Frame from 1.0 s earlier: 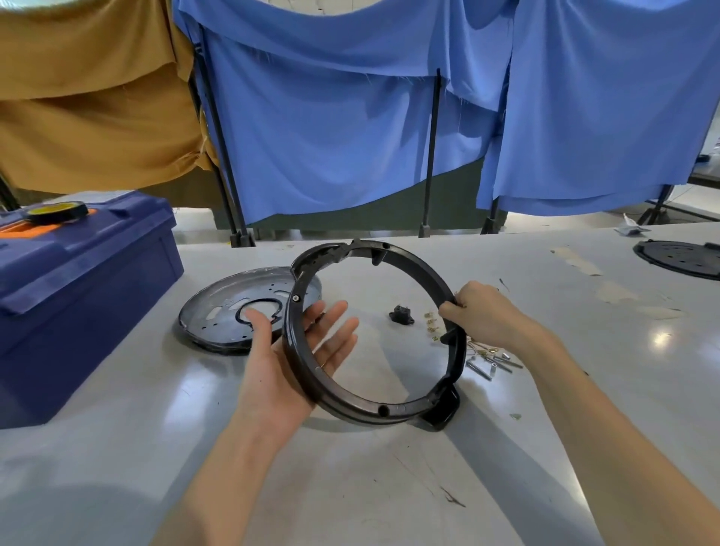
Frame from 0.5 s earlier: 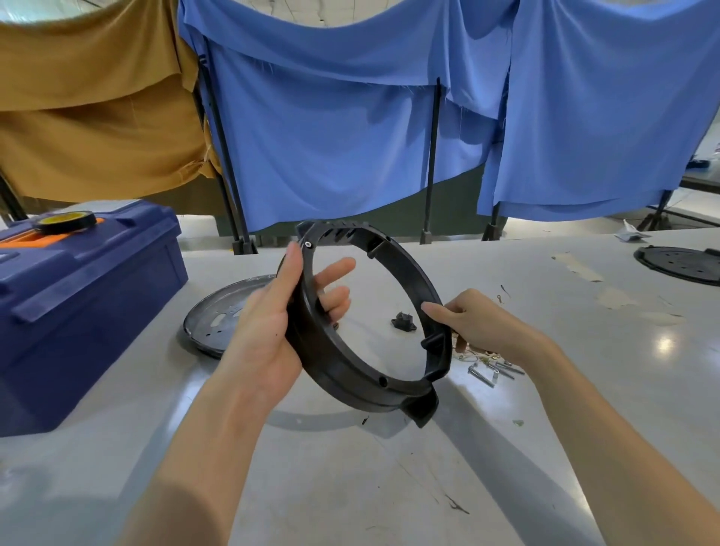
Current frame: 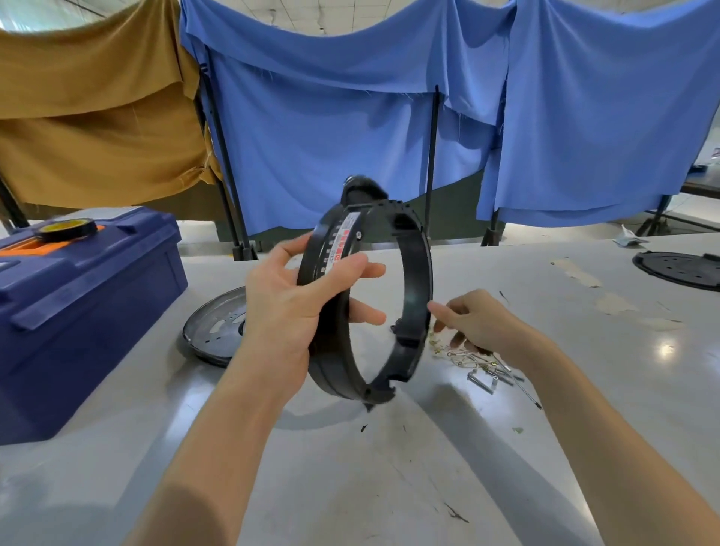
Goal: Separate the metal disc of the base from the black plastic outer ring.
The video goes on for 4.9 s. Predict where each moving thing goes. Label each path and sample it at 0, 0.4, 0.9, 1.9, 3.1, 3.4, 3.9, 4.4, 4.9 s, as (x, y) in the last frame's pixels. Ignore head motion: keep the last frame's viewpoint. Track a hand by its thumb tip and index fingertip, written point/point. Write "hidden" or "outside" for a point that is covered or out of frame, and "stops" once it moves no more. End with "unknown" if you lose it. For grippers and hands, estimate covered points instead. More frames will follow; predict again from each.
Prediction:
black plastic outer ring: (367, 295) (367, 342) (363, 376) (362, 381) (357, 391) (359, 390) (356, 385) (342, 374) (333, 378)
teal-handled screwdriver: (512, 379) (584, 257) (470, 307) (462, 330) (445, 363) (457, 341) (451, 331) (474, 361) (434, 401)
small silver screw: (358, 235) hidden hidden hidden hidden hidden (527, 363) stops
left hand: (366, 260)/(337, 236) (435, 385)/(418, 318) (440, 407)/(426, 373) (435, 446)/(406, 441) (427, 431)/(407, 443) (433, 432)/(408, 443) (433, 403)/(392, 434) (422, 377)/(386, 414) (417, 379)/(384, 417)
right hand: (429, 306)/(442, 334) (633, 171)/(623, 214) (485, 210)/(490, 256) (467, 259)/(470, 286) (433, 304)/(446, 349) (460, 263)/(467, 303) (454, 235)/(459, 281) (449, 382)/(463, 391) (424, 437)/(436, 426)

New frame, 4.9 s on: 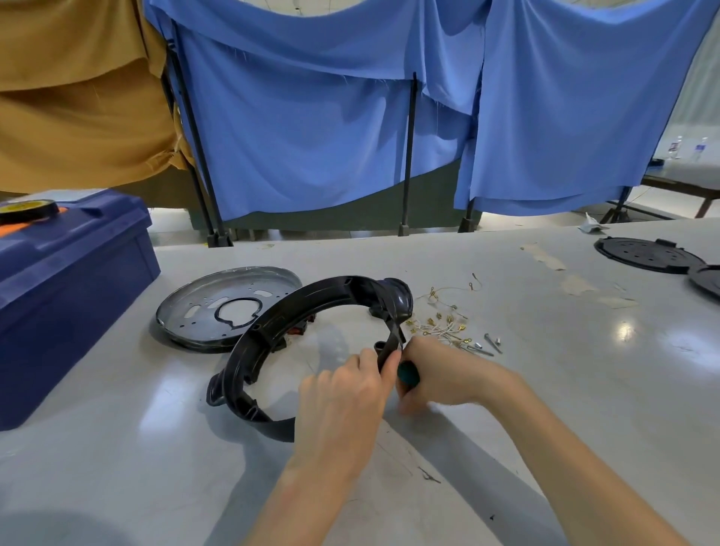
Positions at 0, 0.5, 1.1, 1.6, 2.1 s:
black plastic outer ring: (313, 355) (334, 388) (340, 399) (331, 404) (334, 401)
teal-handled screwdriver: (411, 375) (518, 303) (550, 314) (510, 297) (499, 321)
left hand: (394, 352)/(362, 390) (406, 388)/(394, 440) (426, 416)/(400, 452) (427, 432)/(414, 454) (401, 464)/(419, 453)
right hand: (401, 410)/(412, 398) (500, 316)/(512, 316) (517, 273)/(522, 286) (497, 297)/(495, 288) (514, 337)/(500, 321)

